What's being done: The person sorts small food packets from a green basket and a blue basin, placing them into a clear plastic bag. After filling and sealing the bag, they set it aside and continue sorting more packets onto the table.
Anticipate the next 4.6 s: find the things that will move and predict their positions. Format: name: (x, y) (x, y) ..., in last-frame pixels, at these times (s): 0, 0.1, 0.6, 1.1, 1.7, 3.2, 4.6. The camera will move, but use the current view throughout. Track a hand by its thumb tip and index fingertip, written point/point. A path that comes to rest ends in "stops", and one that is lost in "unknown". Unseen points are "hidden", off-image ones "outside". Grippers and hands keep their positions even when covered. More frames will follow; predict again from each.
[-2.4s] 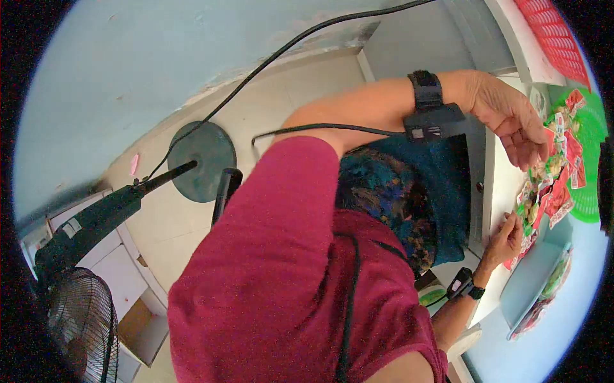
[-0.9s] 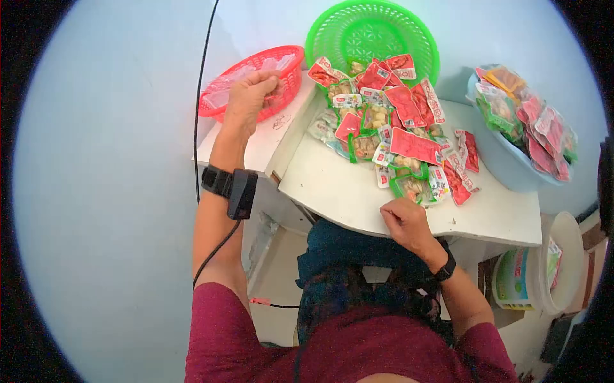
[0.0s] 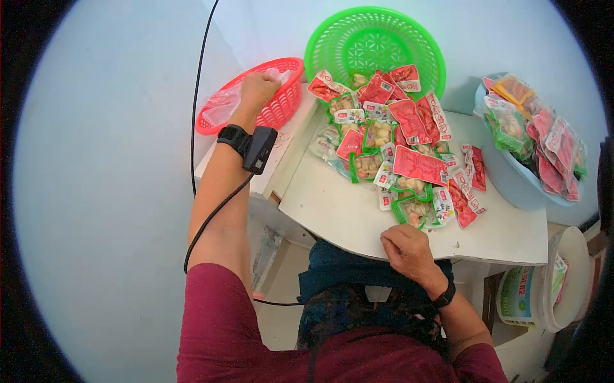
clear plastic zip bag: (236, 92) (268, 81) (278, 92) (369, 243) (341, 287) (364, 296) (361, 297)
left hand: (279, 79)/(273, 82) (270, 71)/(265, 75) (218, 88)/(233, 82) (321, 232)/(326, 229) (291, 259)/(298, 262) (311, 263)/(315, 264) (305, 263)/(314, 266)
right hand: (386, 241)/(387, 237) (386, 241)/(387, 237) (388, 236)/(388, 233) (432, 230)/(415, 219) (415, 264)/(399, 266) (436, 255)/(427, 263) (446, 252)/(433, 259)

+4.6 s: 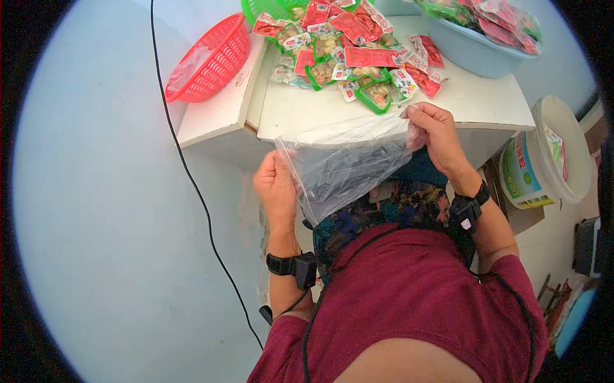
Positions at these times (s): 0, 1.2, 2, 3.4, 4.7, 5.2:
clear plastic zip bag: (345, 165) (305, 117) (330, 104) (333, 108) (344, 102) (327, 102)
green and white food packet: (358, 74) (358, 74) (358, 74) (410, 100) (371, 120) (318, 116)
left hand: (283, 152)/(294, 155) (281, 122)/(281, 110) (335, 117)/(333, 117) (347, 120)/(344, 117) (362, 115)/(359, 108) (354, 110)/(352, 104)
right hand: (413, 105)/(404, 117) (372, 135)/(354, 125) (379, 86)/(376, 77) (423, 110)/(426, 93) (382, 119)/(372, 108) (341, 113)/(332, 111)

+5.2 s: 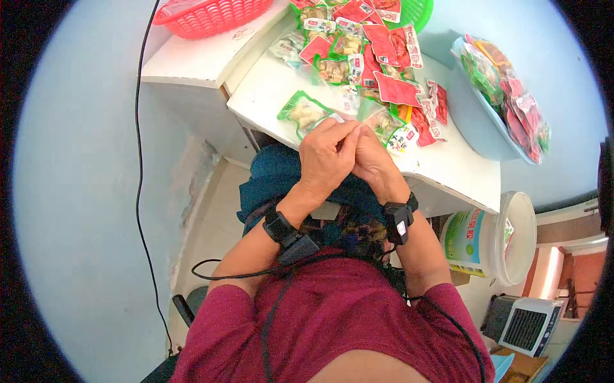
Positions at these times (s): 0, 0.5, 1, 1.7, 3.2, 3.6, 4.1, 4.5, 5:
clear plastic zip bag: (331, 107) (326, 105) (326, 105) (327, 106) (322, 102) (321, 104) (323, 103) (320, 104) (314, 106)
green and white food packet: (309, 115) (297, 110) (298, 109) (299, 110) (290, 112) stops
green and white food packet: (391, 129) (391, 129) (391, 129) (386, 125) (331, 94) (321, 98) (319, 98) (319, 101) (311, 97)
left hand: (355, 130)/(356, 123) (350, 128)/(351, 121) (346, 125)/(347, 117) (348, 126)/(347, 118) (353, 130)/(356, 115) (351, 131)/(355, 116) (347, 134)/(349, 112) (337, 141)/(342, 123) (343, 139)/(350, 125)
right hand: (337, 125)/(327, 118) (331, 121)/(324, 115) (346, 138)/(341, 128) (402, 147)/(395, 129) (348, 112)/(338, 103) (339, 116)/(333, 115) (351, 134)/(349, 124) (335, 153)/(331, 137) (322, 155)/(315, 127)

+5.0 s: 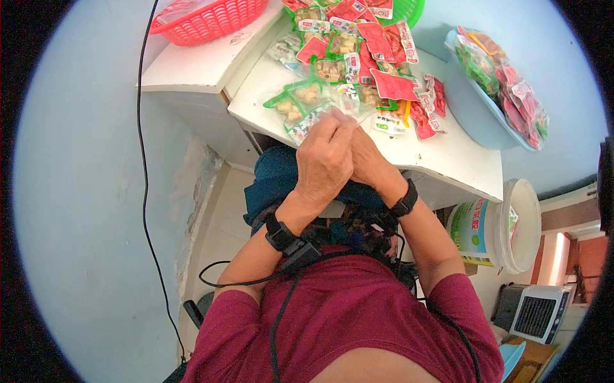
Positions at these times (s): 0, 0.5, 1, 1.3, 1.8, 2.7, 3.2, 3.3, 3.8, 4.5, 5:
green and white food packet: (366, 96) (366, 96) (366, 96) (372, 103) (398, 134) (408, 158) (435, 149) (431, 154) (410, 169) (315, 121) (292, 109)
left hand: (345, 137)/(351, 122) (339, 132)/(344, 121) (335, 131)/(340, 122) (335, 132)/(340, 123) (338, 132)/(343, 123) (340, 138)/(341, 123) (338, 138)/(340, 129) (339, 137)/(341, 129) (344, 136)/(346, 129) (347, 132)/(346, 123) (337, 128)/(335, 117)
right hand: (325, 154)/(317, 127) (344, 153)/(335, 144) (373, 115)/(363, 99) (364, 128)/(366, 99) (397, 147)/(389, 118) (400, 162)/(396, 154) (437, 145)/(434, 139) (433, 152)/(431, 148) (429, 173)/(424, 160) (347, 128)/(339, 122) (325, 117)/(317, 119)

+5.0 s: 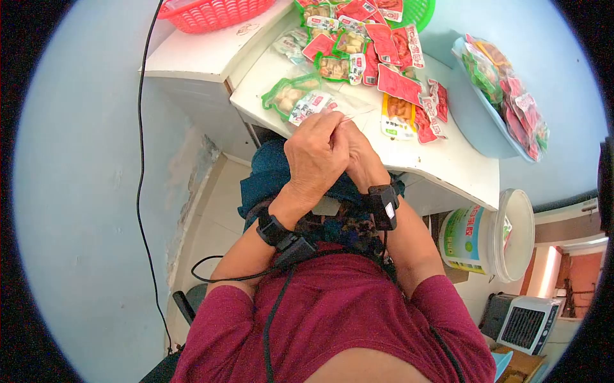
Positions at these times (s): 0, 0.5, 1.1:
left hand: (340, 125)/(339, 113) (340, 120)/(341, 111) (330, 115)/(327, 111)
right hand: (329, 113)/(320, 115) (322, 106)/(314, 107) (353, 132)/(347, 136)

